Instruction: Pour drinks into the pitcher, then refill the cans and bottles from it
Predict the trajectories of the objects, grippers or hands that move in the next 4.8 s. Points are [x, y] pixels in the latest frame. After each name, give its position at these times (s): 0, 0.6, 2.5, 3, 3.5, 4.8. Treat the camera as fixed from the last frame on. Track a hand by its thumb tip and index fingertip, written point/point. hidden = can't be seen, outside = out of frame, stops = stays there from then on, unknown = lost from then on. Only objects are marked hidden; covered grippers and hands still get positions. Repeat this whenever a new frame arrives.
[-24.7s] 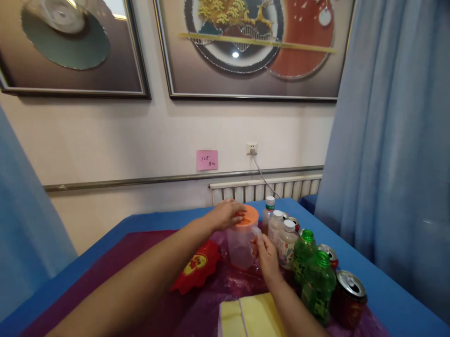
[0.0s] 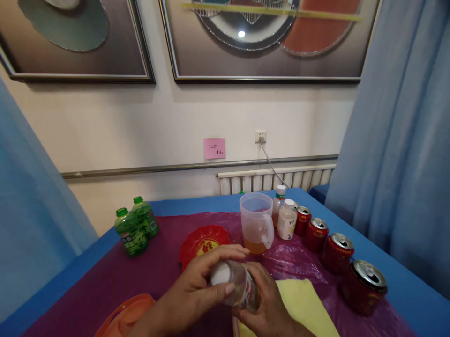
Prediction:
clear bottle with pink and white label: [236, 285] [237, 279] [108, 258] stops
pale drink bottle with white cap: [287, 219] [287, 219] [286, 217] [286, 215] [265, 261] [246, 284]
left hand: [235, 282]/[243, 255] [234, 273]/[230, 235] unknown
right hand: [235, 305]/[240, 269] [236, 308]/[242, 272] [276, 225]/[289, 221] [277, 222]/[290, 221] [263, 284]/[265, 253] [245, 319]/[249, 276]

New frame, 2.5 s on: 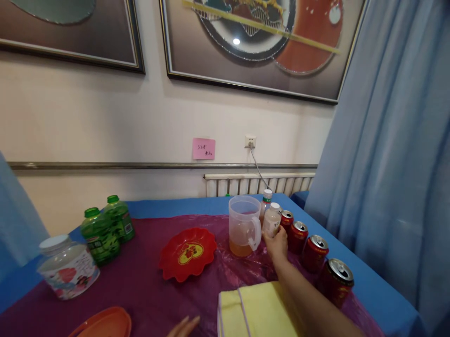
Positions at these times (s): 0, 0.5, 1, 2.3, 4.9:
pale drink bottle with white cap: [272, 221] [272, 219] [255, 263] [239, 286] [239, 201]
right hand: [263, 229]/[274, 225] [264, 226]/[276, 226] [252, 287]/[254, 256] [232, 326]/[237, 280] [241, 201]/[235, 203]

